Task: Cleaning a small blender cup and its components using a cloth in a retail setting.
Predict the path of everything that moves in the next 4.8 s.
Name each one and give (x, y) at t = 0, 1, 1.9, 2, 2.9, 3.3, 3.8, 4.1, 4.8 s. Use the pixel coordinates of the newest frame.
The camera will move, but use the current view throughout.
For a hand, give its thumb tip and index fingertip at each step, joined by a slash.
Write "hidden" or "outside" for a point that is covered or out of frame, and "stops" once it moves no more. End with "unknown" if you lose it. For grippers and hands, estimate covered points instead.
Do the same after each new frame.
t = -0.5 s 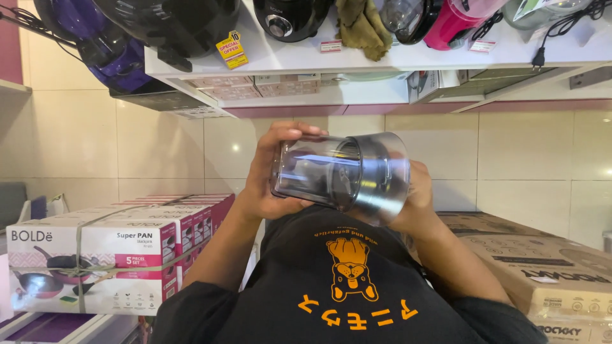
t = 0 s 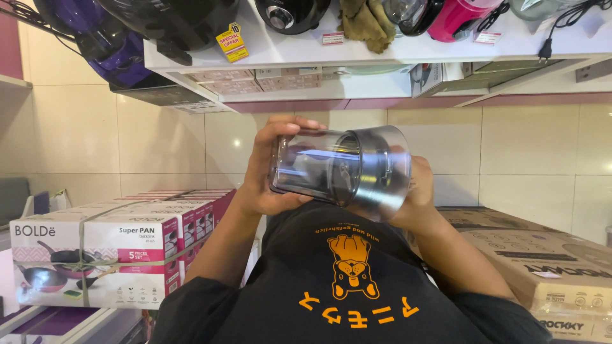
small clear blender cup with steel base: (342, 171) (342, 135) (347, 127) (345, 127) (339, 128) (341, 128) (340, 124) (338, 125) (277, 105)
left hand: (312, 202)/(295, 127) (316, 141)/(299, 80) (333, 120)/(309, 80) (333, 119)/(309, 82) (315, 108)/(305, 88) (317, 109)/(307, 90) (312, 98)/(307, 91) (308, 92)/(307, 92) (248, 92)/(252, 93)
right hand: (348, 204)/(365, 170) (360, 144)/(370, 135) (360, 153)/(366, 124) (357, 153)/(362, 122) (346, 159)/(366, 128) (351, 153)/(374, 127) (349, 150)/(373, 140) (335, 143)/(356, 133) (306, 112)/(300, 99)

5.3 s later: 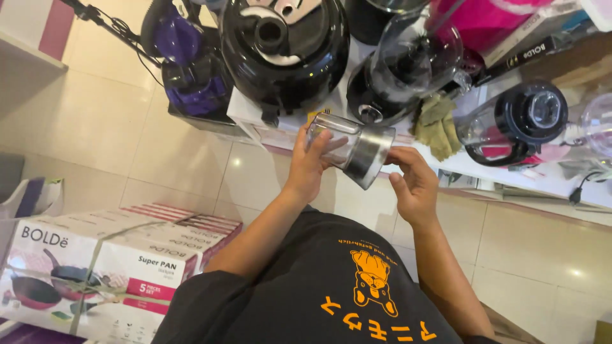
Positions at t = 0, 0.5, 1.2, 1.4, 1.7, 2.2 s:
small clear blender cup with steel base: (351, 149) (348, 57) outside outside outside outside
left hand: (326, 130)/(322, 120) (375, 80)/(333, 6) (297, 20)/outside (288, 31)/(274, 0) (276, 39)/(270, 14) (268, 35)/(265, 21)
right hand: (391, 171)/(388, 150) (343, 90)/(397, 43) (307, 13)/outside outside outside outside

